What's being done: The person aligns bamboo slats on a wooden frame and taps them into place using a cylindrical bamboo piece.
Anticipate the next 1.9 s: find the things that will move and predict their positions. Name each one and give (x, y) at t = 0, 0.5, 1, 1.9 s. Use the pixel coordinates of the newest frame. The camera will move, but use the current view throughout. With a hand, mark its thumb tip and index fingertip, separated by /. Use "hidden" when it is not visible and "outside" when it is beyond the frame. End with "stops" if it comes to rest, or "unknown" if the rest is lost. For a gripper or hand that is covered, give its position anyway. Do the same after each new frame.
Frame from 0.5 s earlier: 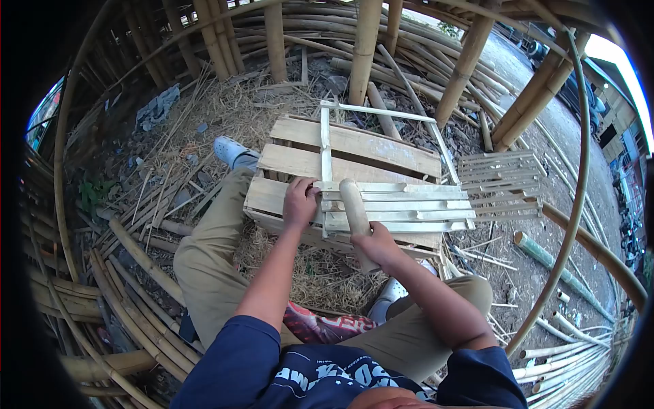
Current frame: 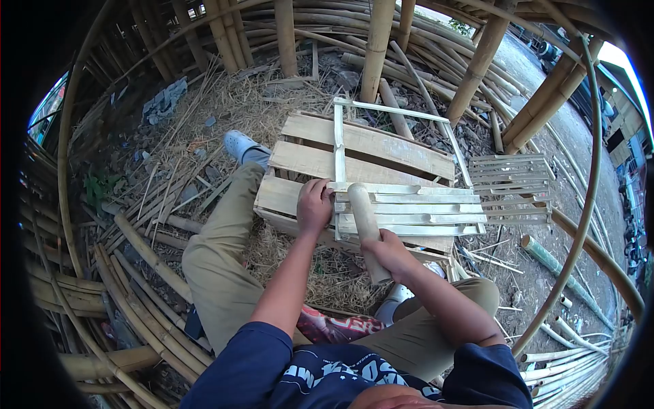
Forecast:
short cylindrical bamboo piece: (368, 232) (367, 188) (367, 191) (366, 206)
left hand: (328, 190)/(327, 179) (328, 188)/(327, 180) (334, 228)/(327, 204) (340, 245)/(342, 208)
right hand: (361, 242)/(365, 237) (358, 192)/(359, 194) (357, 191)/(357, 196) (372, 235)/(379, 198)

